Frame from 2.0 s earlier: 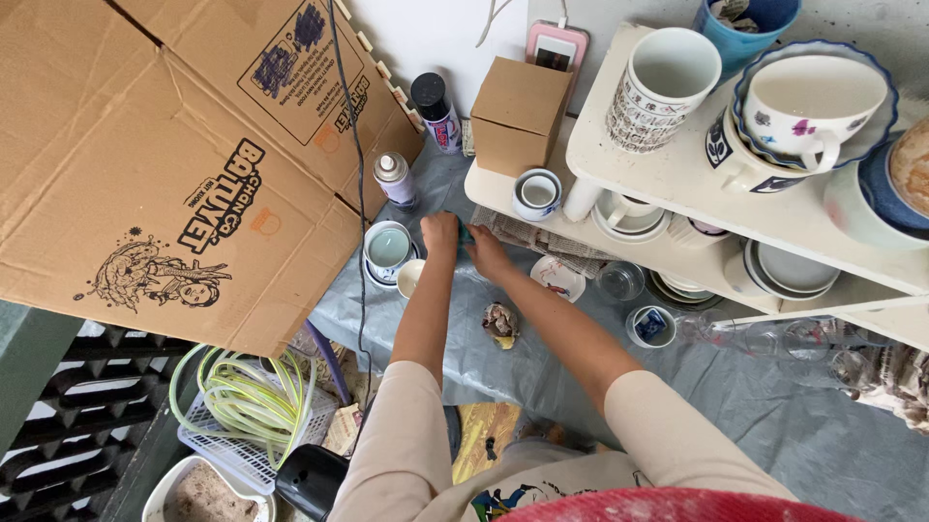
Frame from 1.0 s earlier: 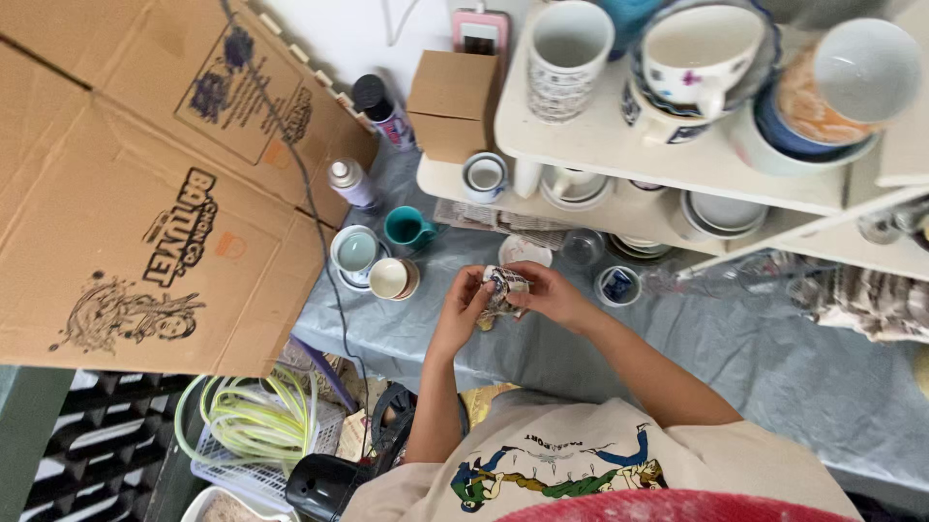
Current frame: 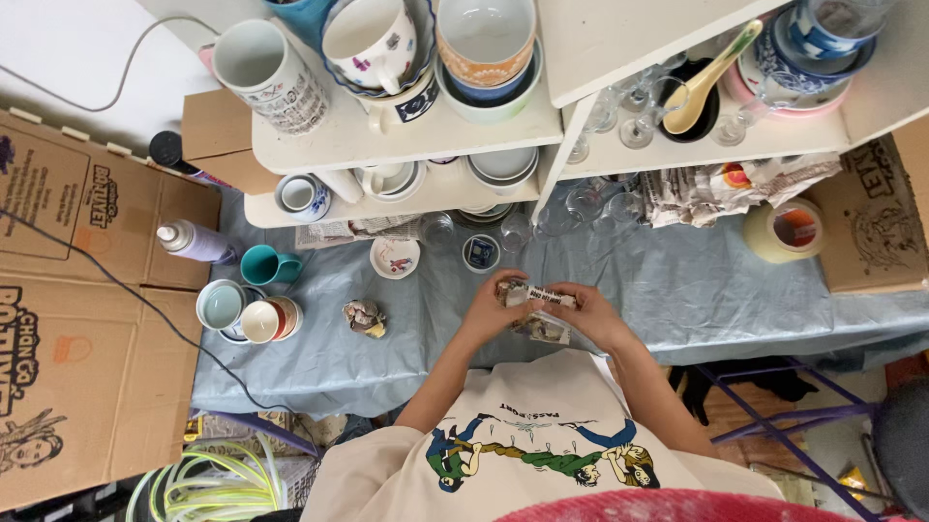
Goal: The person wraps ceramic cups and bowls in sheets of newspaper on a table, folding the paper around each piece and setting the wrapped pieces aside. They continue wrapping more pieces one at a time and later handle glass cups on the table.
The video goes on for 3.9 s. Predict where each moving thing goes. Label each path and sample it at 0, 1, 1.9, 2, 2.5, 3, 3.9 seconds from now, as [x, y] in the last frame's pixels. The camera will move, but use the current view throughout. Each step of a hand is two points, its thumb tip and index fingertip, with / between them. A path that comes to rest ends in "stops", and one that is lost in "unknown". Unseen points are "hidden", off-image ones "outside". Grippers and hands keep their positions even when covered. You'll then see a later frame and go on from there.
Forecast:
crumpled newspaper piece: [534, 294] [572, 273] [580, 292] [582, 288] [595, 278] [596, 279] [606, 284]
small newspaper ball: [364, 318] [405, 300] [498, 291] stops
left hand: [529, 299]/[523, 281] [421, 294]/[409, 292] [568, 323]/[561, 292] [569, 303]/[564, 299] [578, 281]/[575, 265] [588, 283]/[588, 263] [605, 298]/[596, 272]
right hand: [547, 308]/[541, 296] [555, 280]/[570, 255] [580, 304]/[576, 299] [586, 299]/[585, 302] [609, 297]/[619, 264] [617, 298]/[618, 280] [636, 290]/[638, 262]

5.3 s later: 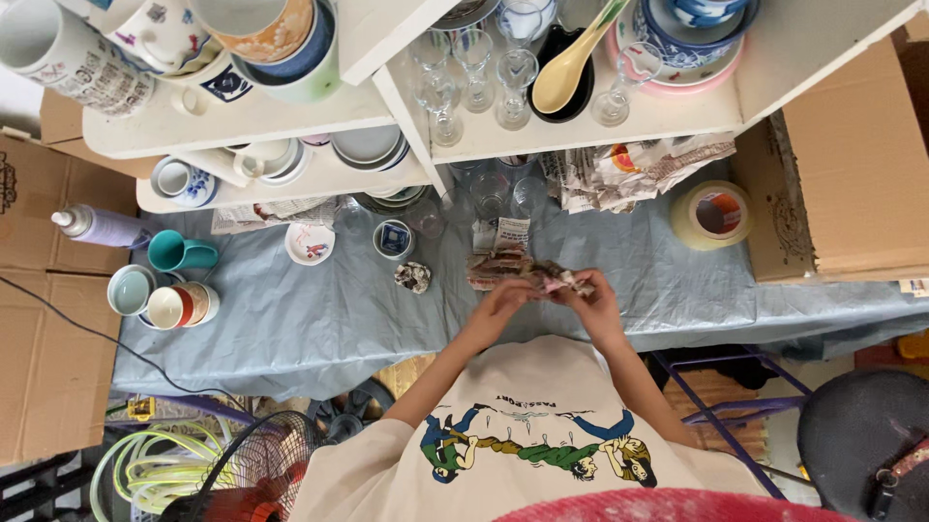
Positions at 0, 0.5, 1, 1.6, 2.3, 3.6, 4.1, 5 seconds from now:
crumpled newspaper piece: [496, 268] [496, 268] [496, 268] [496, 268] [504, 263] [320, 247] [274, 212] [273, 212]
newspaper scrap with red print: [559, 281] [575, 268] [576, 273] [580, 268] [509, 254] hidden hidden hidden
small newspaper ball: [412, 276] [416, 278] [560, 283] [580, 267] [501, 253] hidden hidden hidden
small pile of newspaper pieces: [501, 244] [501, 244] [501, 244] [501, 244] [504, 245] [305, 248] [263, 211] [269, 212]
left hand: [515, 299]/[520, 286] [415, 276]/[398, 273] [551, 288]/[546, 281] [476, 252]/[466, 242] [511, 260]/[497, 243] [330, 208]/[312, 183] [283, 196]/[280, 179] [310, 174]/[308, 164]
right hand: [564, 287]/[571, 277] [600, 270]/[600, 265] [587, 277]/[594, 259] [575, 273]/[590, 258] [505, 261]/[523, 245] [362, 252]/[356, 246] [296, 192]/[298, 179] [311, 231]/[308, 201]

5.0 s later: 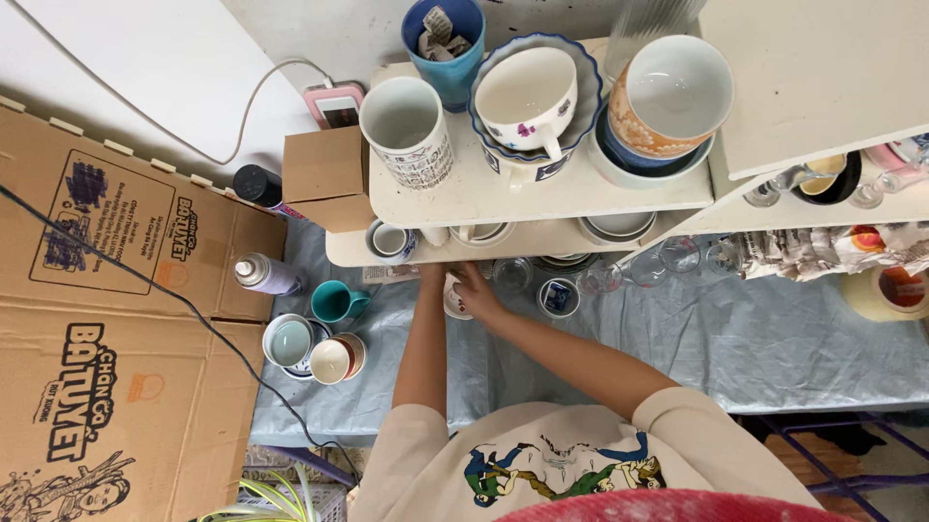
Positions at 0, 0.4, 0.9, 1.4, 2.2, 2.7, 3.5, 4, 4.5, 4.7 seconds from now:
stack of small cream and orange cups: [337, 358] [337, 358] [337, 358] [337, 358] [337, 358] [337, 358] [363, 345] [449, 284] stops
white dish with red pattern: [456, 297] [456, 297] [462, 297] [456, 303] [504, 282] [502, 273] stops
clear glass cup: [512, 274] [512, 274] [510, 273] [464, 305] [504, 270] stops
left hand: [449, 225]/[441, 214] [442, 293]/[417, 287] [459, 299]/[442, 289] [455, 313]/[438, 300] [503, 285]/[481, 272] [477, 304]/[452, 295] [394, 326]/[341, 331] [478, 279]/[430, 272] [364, 290]/[301, 314] [360, 281]/[302, 284]
right hand: [449, 282]/[445, 251] [498, 324]/[493, 322] [510, 272]/[530, 262] [475, 302]/[469, 286] [559, 298]/[573, 287] [555, 300]/[570, 294] [519, 345]/[512, 335] [480, 316]/[478, 298] [482, 325]/[478, 313] [487, 334]/[480, 324]

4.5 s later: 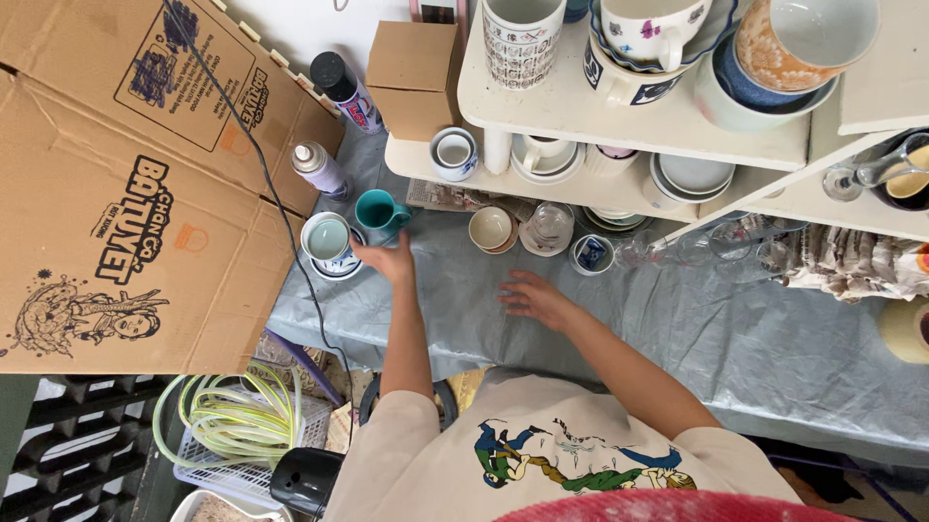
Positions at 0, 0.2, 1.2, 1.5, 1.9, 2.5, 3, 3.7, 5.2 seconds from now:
teal mug: [377, 213] [376, 212] [443, 219] stops
blue-and-white cup on saucer: [331, 244] [331, 244] [333, 244] [335, 242] [381, 228] [394, 228] stops
left hand: [405, 220]/[341, 226] [403, 210]/[347, 198] [352, 253]/[319, 268] [339, 260]/[318, 259] [384, 244]/[364, 245] [407, 253]/[382, 254] [540, 160]/[531, 141] [530, 95]/[526, 74] [574, 255]/[564, 253]
right hand: [511, 281]/[507, 271] [513, 292]/[506, 282] [509, 289]/[501, 284] [510, 294]/[501, 290] [509, 299]/[503, 292] [583, 308]/[575, 298] [689, 347]/[674, 336] [661, 314]/[651, 300] [589, 276]/[601, 237]

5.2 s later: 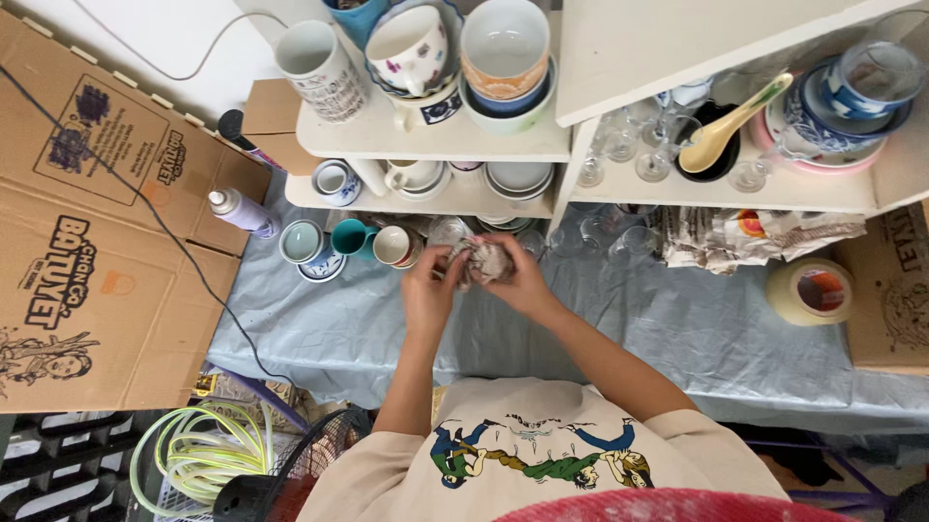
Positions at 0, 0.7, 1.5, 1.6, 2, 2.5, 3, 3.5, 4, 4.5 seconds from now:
newspaper sheet with pink picture: [482, 261] [684, 341] [675, 321] [664, 322] [626, 338] [642, 344] stops
newspaper sheet with dense text: hidden [675, 325] [678, 325] [688, 323] [731, 329] [645, 333] [620, 316] [600, 330] [593, 330] [601, 330]
left hand: [461, 258]/[453, 258] [614, 329]/[619, 322] [600, 286]/[596, 302] [592, 289]/[591, 305] [573, 310]/[567, 293] [636, 341]/[637, 316] [573, 313]/[567, 311] [561, 320]/[548, 307] [600, 349]/[598, 325] [593, 351]/[607, 326]
right hand: [474, 276]/[481, 239] [704, 304]/[669, 306] [701, 331]/[695, 315] [712, 328]/[707, 323] [742, 348]/[739, 331] [669, 333]/[654, 325] [670, 321]/[663, 308] [642, 335]/[648, 314] [619, 354]/[643, 318] [631, 345]/[659, 317]

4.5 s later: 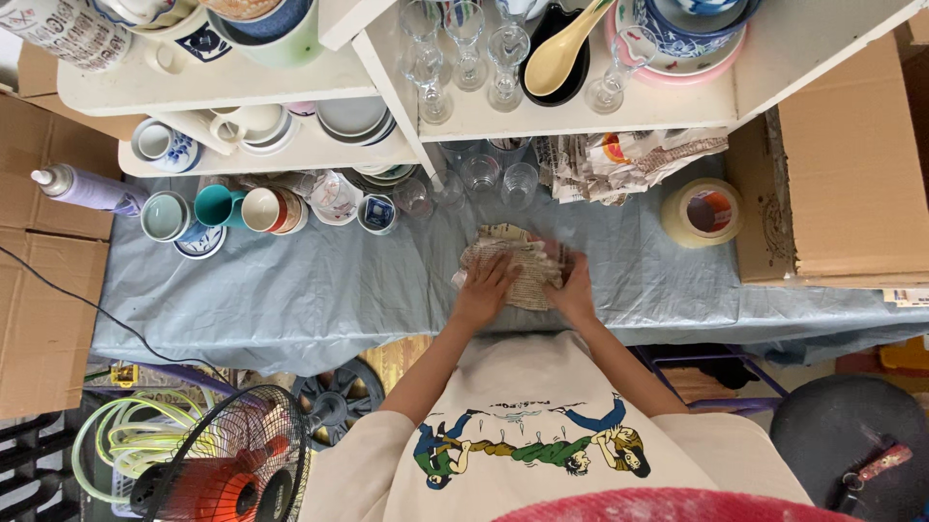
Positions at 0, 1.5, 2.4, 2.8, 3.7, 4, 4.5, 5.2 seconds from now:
newspaper sheet with pink picture: [504, 241] [529, 252] [500, 278] [404, 257] hidden hidden hidden hidden
newspaper sheet with dense text: [514, 271] [522, 264] [500, 278] [404, 257] hidden hidden hidden hidden
left hand: [509, 293]/[519, 266] [507, 281]/[481, 240] [480, 267]/[471, 256] [390, 264]/[394, 253] [248, 143]/[249, 136] [255, 132]/[261, 123] [278, 135]/[283, 127] [257, 123]/[274, 105]
right hand: [543, 282]/[569, 251] [533, 279]/[531, 279] [515, 279]/[518, 262] [421, 259]/[423, 244] [447, 252]/[439, 251] [446, 253]/[441, 252] [364, 267]/[361, 267] [358, 265]/[352, 263]

